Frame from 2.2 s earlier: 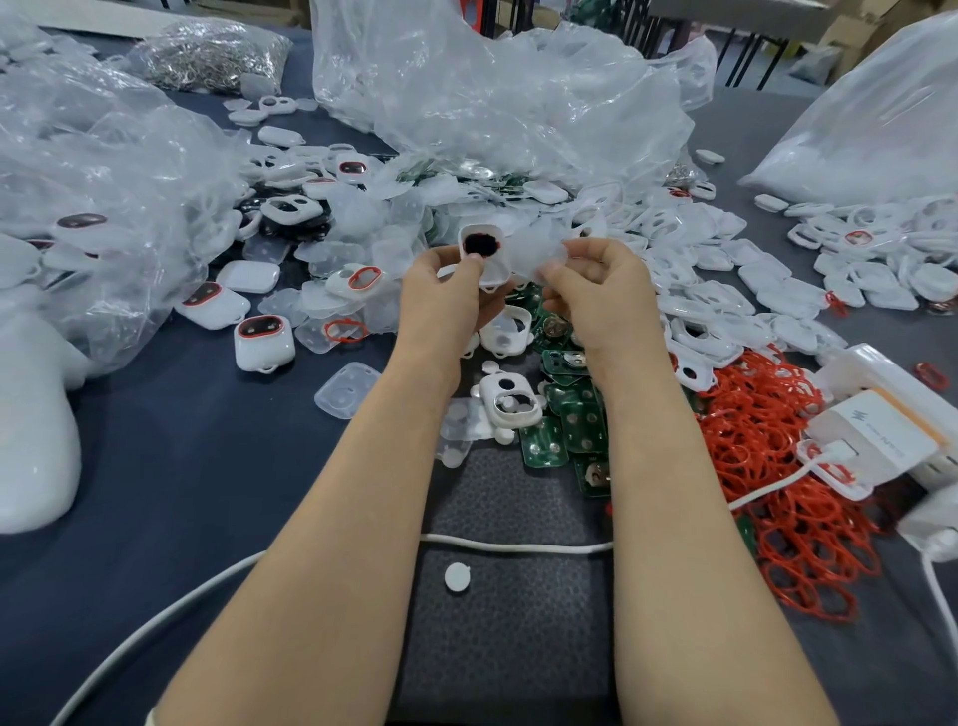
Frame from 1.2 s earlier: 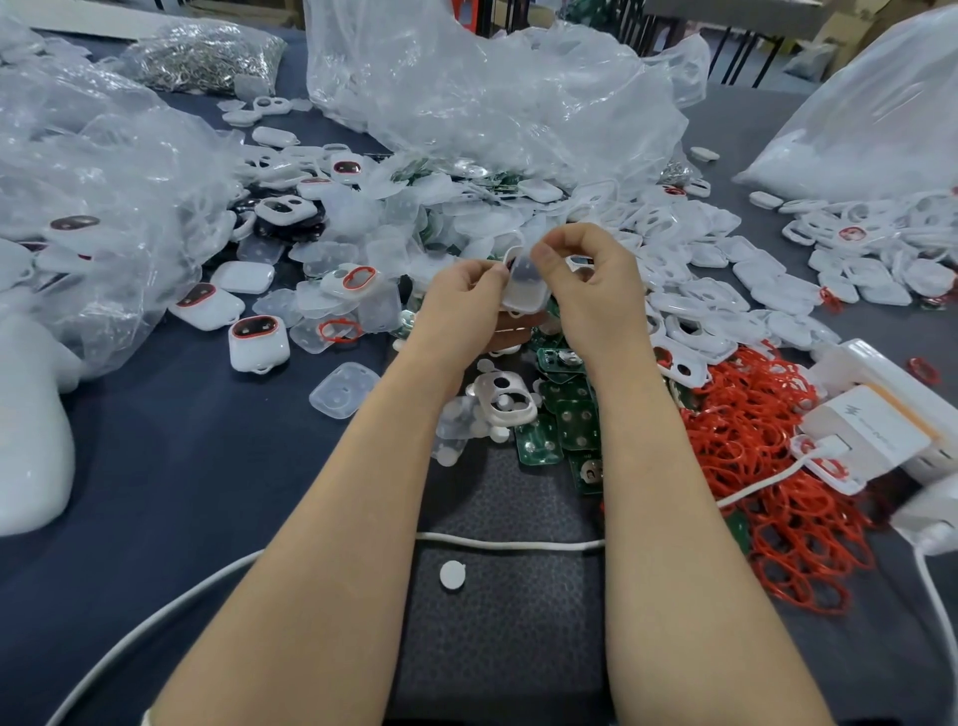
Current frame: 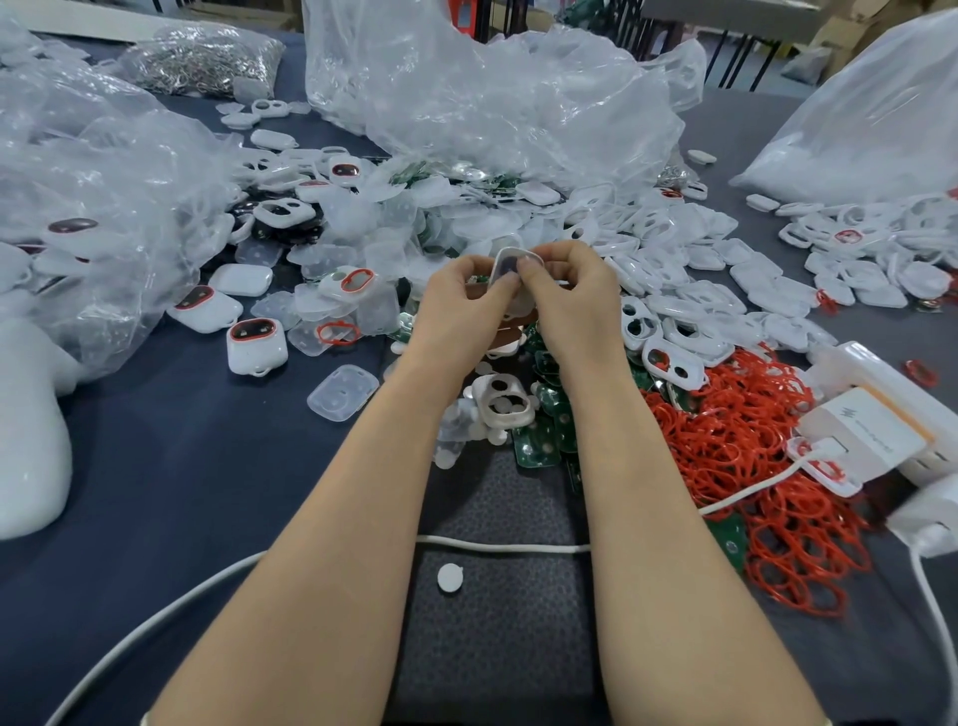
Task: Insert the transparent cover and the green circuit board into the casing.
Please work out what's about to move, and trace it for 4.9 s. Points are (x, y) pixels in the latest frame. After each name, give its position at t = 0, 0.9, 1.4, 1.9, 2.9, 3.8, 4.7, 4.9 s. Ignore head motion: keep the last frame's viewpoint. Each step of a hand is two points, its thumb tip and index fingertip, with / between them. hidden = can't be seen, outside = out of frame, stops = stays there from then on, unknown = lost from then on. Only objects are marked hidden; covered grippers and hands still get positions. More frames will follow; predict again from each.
white casing with red-rimmed black window: (513, 280) (453, 259) (469, 266) (474, 267) (500, 284) (502, 286) (510, 284) (511, 284)
transparent plastic cover: (513, 278) (453, 259) (469, 266) (474, 267) (498, 292) hidden hidden hidden
green circuit board: hidden hidden (550, 325) (540, 261) (516, 259) (505, 284) (510, 279) (510, 276)
left hand: (514, 272)/(516, 273) (451, 254)/(446, 245) (467, 261)/(463, 241) (477, 258)/(469, 246) (455, 235)/(501, 258) (462, 233)/(507, 260) (508, 280)/(514, 256) (520, 273)/(515, 257)
right hand: (520, 256)/(523, 255) (607, 269)/(588, 259) (550, 328)/(552, 304) (540, 263)/(541, 226) (530, 249)/(522, 231) (514, 268)/(502, 253) (522, 262)/(522, 253) (523, 266)/(522, 258)

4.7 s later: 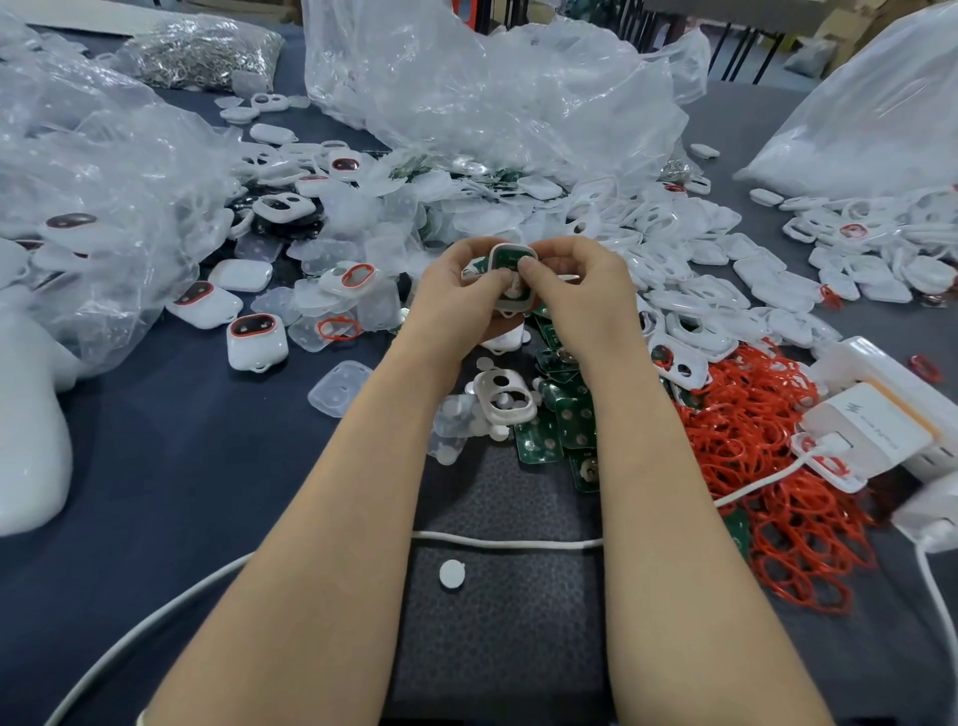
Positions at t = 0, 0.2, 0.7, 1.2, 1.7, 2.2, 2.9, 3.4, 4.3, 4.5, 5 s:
white casing with red-rimmed black window: (512, 278) (513, 278) (513, 279) (518, 280) (515, 279) (513, 280) (513, 283) (516, 281) (524, 278) (540, 263) (559, 238)
green circuit board: (512, 274) (512, 271) (512, 273) (518, 274) (515, 278) (513, 278) (510, 274) (513, 272) (520, 268) (536, 254) (558, 235)
left hand: (510, 274)/(516, 250) (522, 268)/(517, 251) (520, 279)/(524, 248) (514, 273)/(524, 247) (508, 274)/(521, 253) (505, 281)/(518, 253) (509, 282)/(523, 254) (511, 280)/(526, 251) (526, 283)/(535, 246) (544, 263)/(553, 231) (558, 239)/(547, 210)
right hand: (524, 257)/(524, 247) (525, 261)/(524, 252) (525, 262)/(528, 255) (526, 260)/(530, 255) (526, 260)/(526, 254) (526, 258)/(526, 254) (519, 259)/(522, 258) (524, 259)/(524, 259) (532, 260)/(526, 251) (547, 245)/(542, 236) (613, 264)/(639, 275)

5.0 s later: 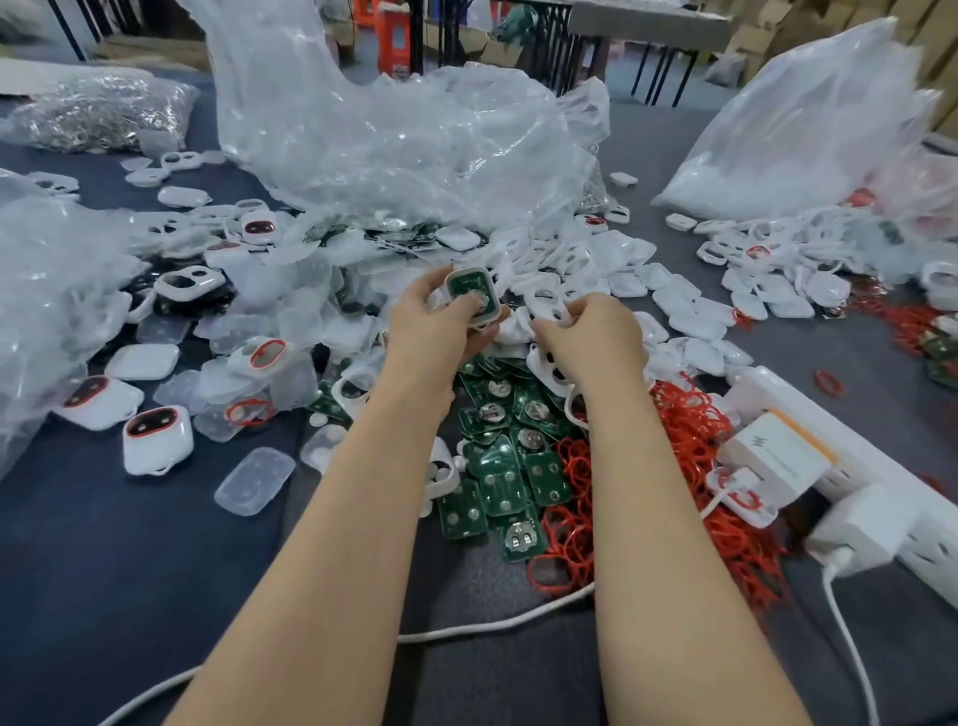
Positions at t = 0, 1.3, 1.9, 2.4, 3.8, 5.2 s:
white casing with red-rimmed black window: (473, 296) (410, 307) (395, 316) (374, 331) (403, 347) (405, 358)
green circuit board: (472, 293) (408, 303) (393, 310) (373, 326) hidden hidden
white back cover: hidden hidden (448, 290) (429, 299) (406, 341) (406, 352)
left hand: (471, 298)/(459, 269) (409, 311)/(402, 282) (396, 318)/(387, 282) (375, 331)/(367, 295) (380, 330)/(405, 315) (383, 324)/(399, 327)
right hand: (531, 313)/(560, 319) (469, 331)/(512, 309) (412, 288)/(431, 286) (437, 312)/(441, 292) (410, 318)/(389, 299) (417, 318)/(409, 327)

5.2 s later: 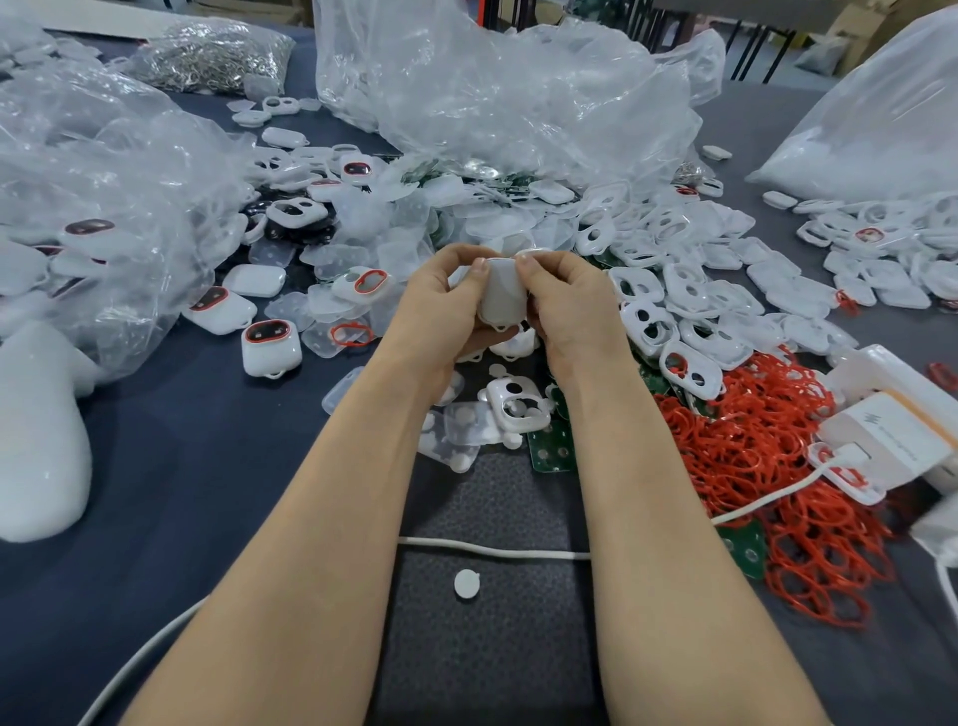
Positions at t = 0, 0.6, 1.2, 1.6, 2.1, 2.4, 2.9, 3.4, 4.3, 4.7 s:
white casing with red-rimmed black window: (501, 298) (501, 291) (475, 278) (470, 271) (467, 271) (466, 271) (465, 268) (460, 272) (470, 277) (474, 278)
white back cover: (503, 292) (502, 285) (477, 272) (471, 265) (469, 265) (468, 266) (466, 264) (463, 267) (473, 271) (475, 274)
left hand: (485, 262)/(501, 265) (487, 259)/(501, 258) (445, 266)/(463, 255) (445, 267)/(457, 254) (441, 262)/(453, 246) (448, 263)/(458, 245) (458, 266)/(475, 241) (452, 271)/(465, 254) (462, 266)/(467, 250) (454, 252)/(463, 250)
right hand: (516, 260)/(510, 266) (521, 250)/(511, 255) (455, 291)/(485, 241) (468, 275)/(485, 243) (457, 279)/(480, 238) (458, 283)/(481, 239) (454, 282)/(479, 229) (470, 273)/(469, 233) (490, 271)/(490, 259) (488, 274)/(487, 263)

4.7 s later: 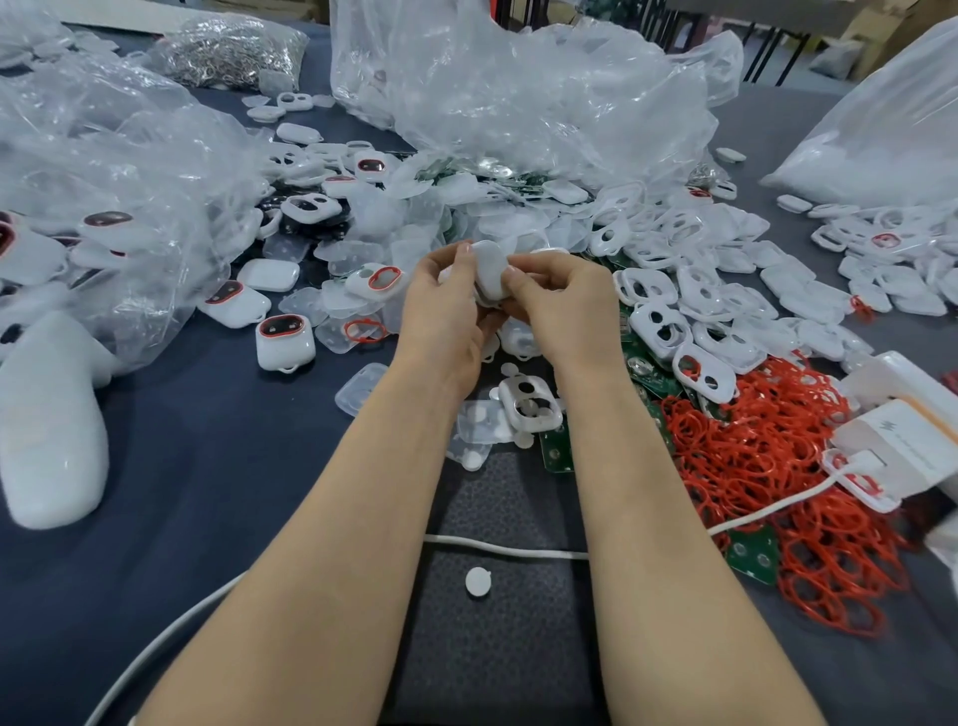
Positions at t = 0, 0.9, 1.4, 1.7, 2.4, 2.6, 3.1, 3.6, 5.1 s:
white casing with red-rimmed black window: (488, 277) (499, 282) (512, 287) (529, 273) (519, 265) (511, 269) (496, 279) (503, 278) (501, 268)
white back cover: (489, 272) (499, 278) (512, 284) (527, 271) (519, 261) (511, 266) (496, 276) (503, 275) hidden
left hand: (469, 250)/(478, 249) (478, 249)/(494, 254) (509, 255)/(523, 247) (525, 279)/(517, 274) (508, 271)/(508, 285) (508, 252)/(512, 217) (489, 262)/(493, 260) (493, 255)/(496, 248) (497, 248)/(493, 251)
right hand: (502, 272)/(501, 262) (514, 273)/(508, 250) (525, 263)/(521, 263) (550, 260)/(546, 255) (532, 262)/(509, 281) (515, 254)/(498, 261) (501, 262)/(501, 281) (518, 265)/(513, 270) (517, 267)/(504, 268)

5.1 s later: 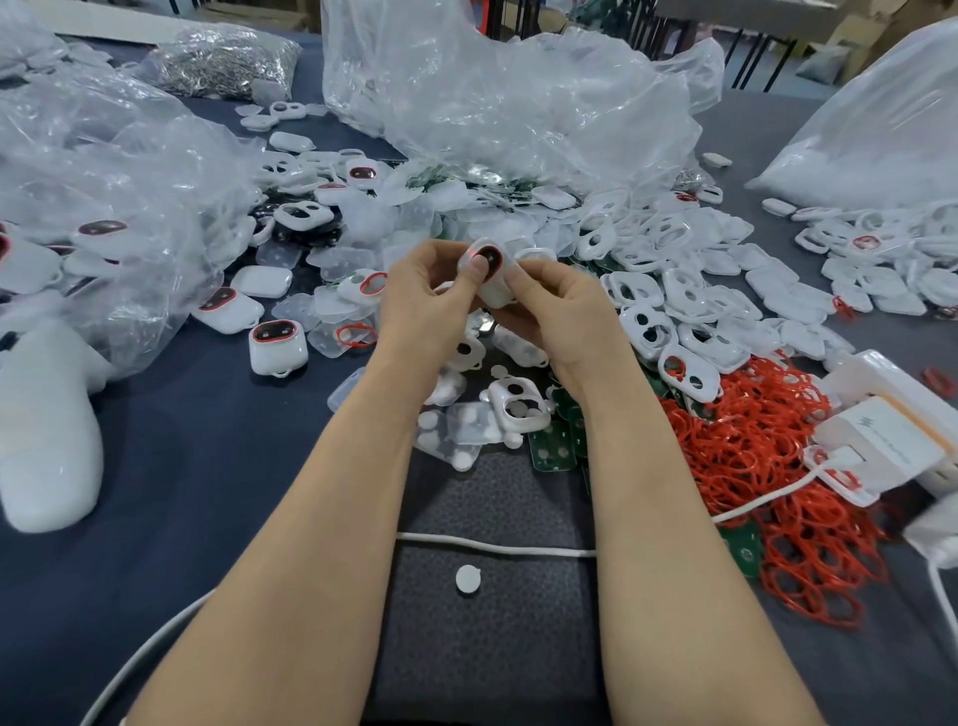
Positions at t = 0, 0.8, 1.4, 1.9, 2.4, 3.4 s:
white casing with red-rimmed black window: (489, 272) (500, 269) (501, 269) (506, 285) (511, 265) (164, 132)
left hand: (486, 253)/(481, 255) (491, 260)/(494, 250) (490, 255)/(493, 250) (490, 250)/(498, 260) (492, 251)/(492, 259) (74, 85)/(84, 84)
right hand: (505, 271)/(493, 272) (503, 264)/(508, 257) (504, 263)/(500, 257) (518, 253)/(510, 261) (519, 273)/(517, 292) (163, 144)/(192, 159)

